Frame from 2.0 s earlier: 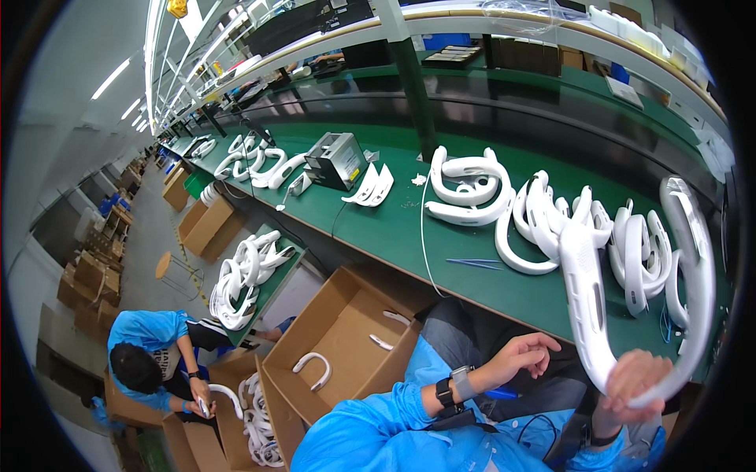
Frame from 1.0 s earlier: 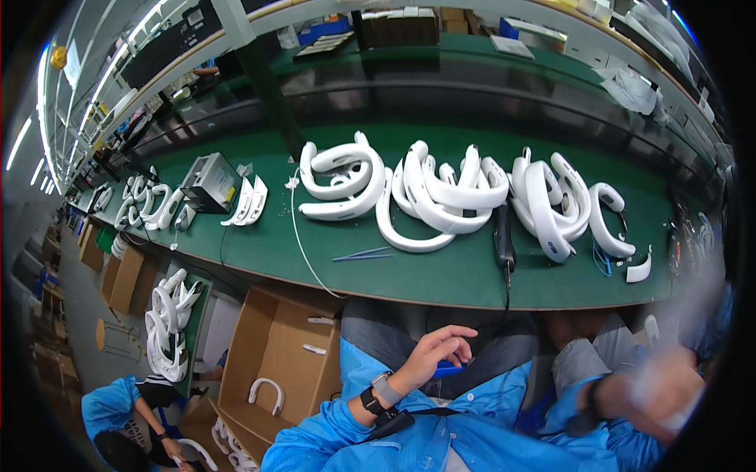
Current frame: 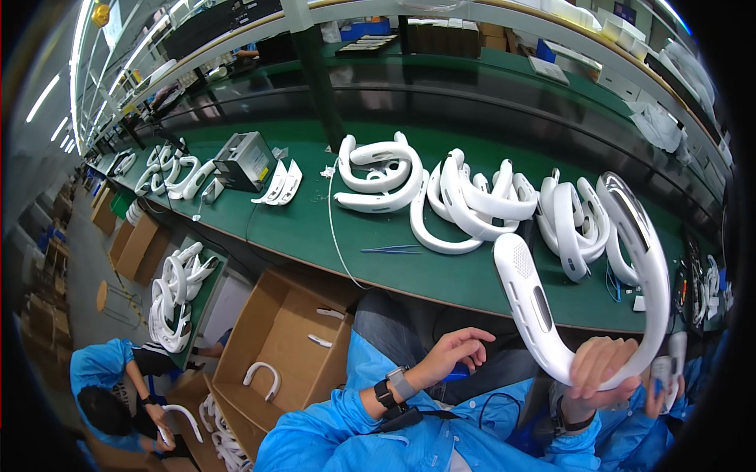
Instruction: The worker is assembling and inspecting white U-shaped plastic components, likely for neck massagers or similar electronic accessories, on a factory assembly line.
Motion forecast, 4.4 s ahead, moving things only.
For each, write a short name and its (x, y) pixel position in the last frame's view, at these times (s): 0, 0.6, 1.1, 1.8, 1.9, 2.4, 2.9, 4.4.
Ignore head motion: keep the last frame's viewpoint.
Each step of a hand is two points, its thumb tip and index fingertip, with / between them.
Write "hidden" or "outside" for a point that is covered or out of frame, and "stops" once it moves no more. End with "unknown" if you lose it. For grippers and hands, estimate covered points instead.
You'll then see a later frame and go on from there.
white U-shaped neck fan: (653, 307) (491, 294) (409, 297) (337, 302) (343, 282) (239, 338) (180, 273) (177, 259)
left hand: (480, 343)/(494, 337) (442, 309)/(466, 296) (403, 311)/(408, 297) (333, 311)/(348, 300) (331, 319)/(351, 309) (245, 347)/(250, 342) (182, 291)/(190, 286) (179, 265)/(188, 259)
right hand: (654, 407)/(643, 411) (494, 375)/(474, 359) (435, 335)/(410, 329) (334, 332)/(331, 326) (326, 318)/(327, 311) (303, 260)/(288, 239) (314, 269)/(286, 234) unknown

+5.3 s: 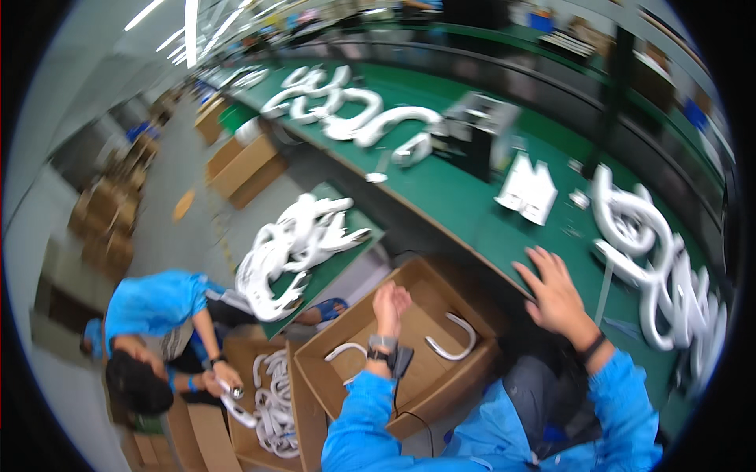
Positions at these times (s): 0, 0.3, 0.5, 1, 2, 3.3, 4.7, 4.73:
blue tweezers: (621, 328) (621, 328) (621, 328) (624, 321) (650, 426) (629, 423) (643, 403) (643, 403)
left hand: (388, 289)/(392, 290) (501, 380)/(504, 377) (513, 371)/(516, 367) (614, 323)/(615, 320) (653, 409)/(649, 414) (628, 409)/(627, 411) (636, 390)/(637, 393) (636, 390)/(638, 393)
right hand: (530, 305)/(519, 265) (501, 323)/(493, 292) (509, 407)/(504, 393) (611, 414)/(609, 408) (642, 433)/(651, 402) (634, 410)/(626, 401) (636, 410)/(644, 404) (636, 410)/(643, 405)

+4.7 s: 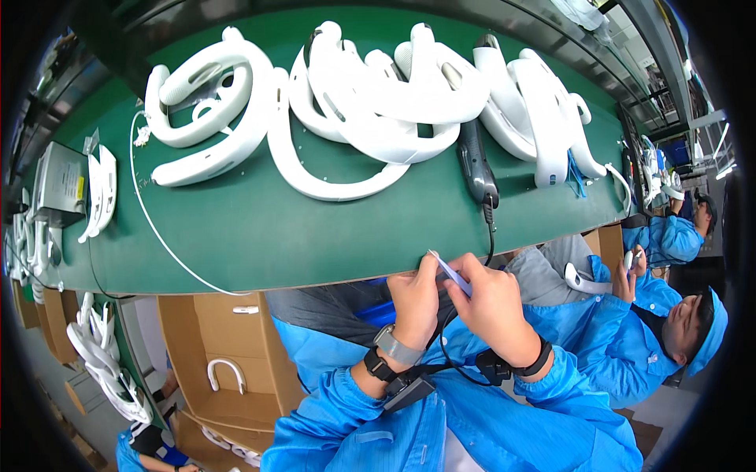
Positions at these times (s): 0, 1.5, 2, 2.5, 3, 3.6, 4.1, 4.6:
blue tweezers: (452, 275) (463, 353) (479, 368) (462, 361) (448, 299) (451, 265) stops
left hand: (432, 253)/(440, 255) (433, 327)/(442, 307) (456, 344)/(462, 319) (448, 334)/(454, 312) (419, 294)/(418, 265) (428, 302)/(426, 256) (428, 300)/(427, 254) (420, 297)/(426, 251)
right hand: (451, 283)/(459, 271) (446, 348)/(416, 335) (460, 350)/(430, 350) (450, 335)/(416, 338) (439, 307)/(432, 292) (451, 276)/(455, 264) stops

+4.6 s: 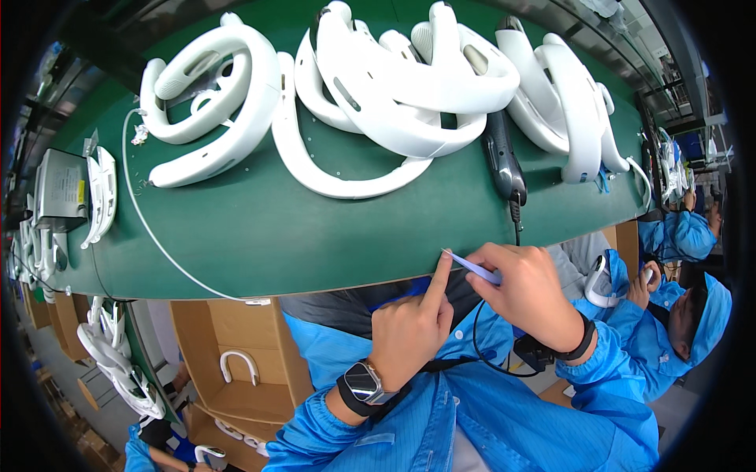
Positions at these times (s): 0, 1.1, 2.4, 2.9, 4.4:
blue tweezers: (475, 268) (453, 357) (138, 180) (129, 204) (129, 204)
white U-shaped neck fan: (384, 124) (384, 124) (384, 124) (384, 124) (362, 405)
left hand: (439, 299)/(446, 252) (450, 340)/(458, 321) (134, 202)/(129, 186) (311, 325)/(312, 320) (352, 448)/(363, 397)
right hand: (477, 277)/(479, 265) (464, 345)/(439, 345) (429, 242)/(429, 244) (426, 241)/(424, 243) (408, 434)/(404, 419)

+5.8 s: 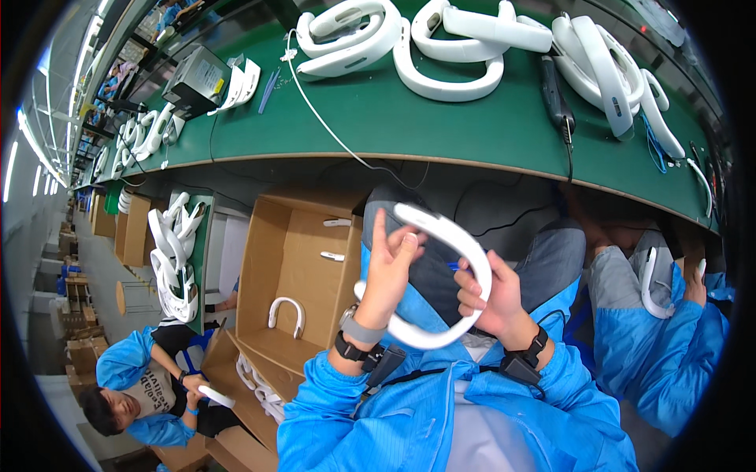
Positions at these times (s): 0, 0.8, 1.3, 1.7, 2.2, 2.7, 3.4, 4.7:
white U-shaped neck fan: (472, 265) (455, 279) (459, 256) (457, 256) (469, 261) (433, 278) (412, 288) (400, 287)
left hand: (410, 236)/(387, 212) (416, 257)/(417, 239) (411, 300)/(402, 266) (416, 305)/(404, 268) (369, 257)/(375, 250) (362, 269)/(370, 243) (382, 251)/(392, 234) (377, 247)/(391, 230)
right hand: (493, 249)/(466, 268) (481, 258)/(459, 261) (498, 209)/(471, 199) (488, 216)/(467, 205) (480, 282)/(485, 228) (455, 289)/(429, 277) (433, 319)/(415, 298) (422, 324)/(406, 305)

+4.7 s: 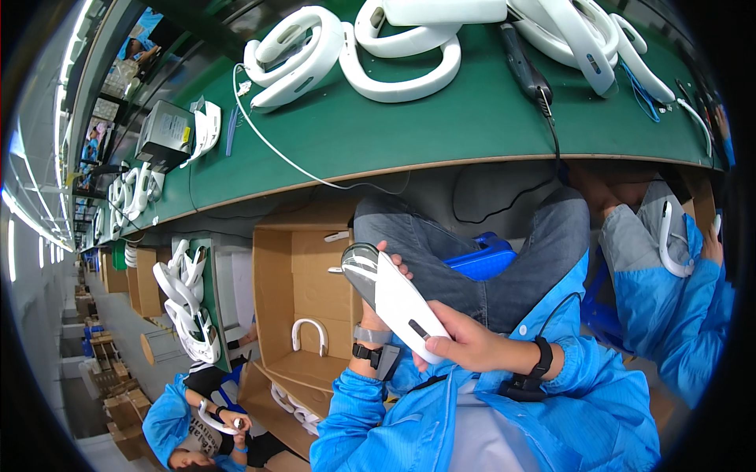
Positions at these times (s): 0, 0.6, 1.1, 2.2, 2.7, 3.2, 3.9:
white U-shaped neck fan: (399, 304) (409, 296) (408, 299) (484, 220) (540, 202) (533, 202) (506, 266)
left hand: (373, 264)/(384, 242) (377, 263)/(385, 245) (376, 262)/(384, 244) (391, 255)/(412, 236) (412, 232)/(435, 225) (439, 229)/(450, 226) (435, 230)/(444, 224)
right hand: (425, 341)/(408, 323) (432, 328)/(412, 316) (430, 336)/(410, 320) (492, 319)/(484, 285) (653, 299)/(636, 248) (670, 294)/(650, 279) (602, 398)/(573, 354)

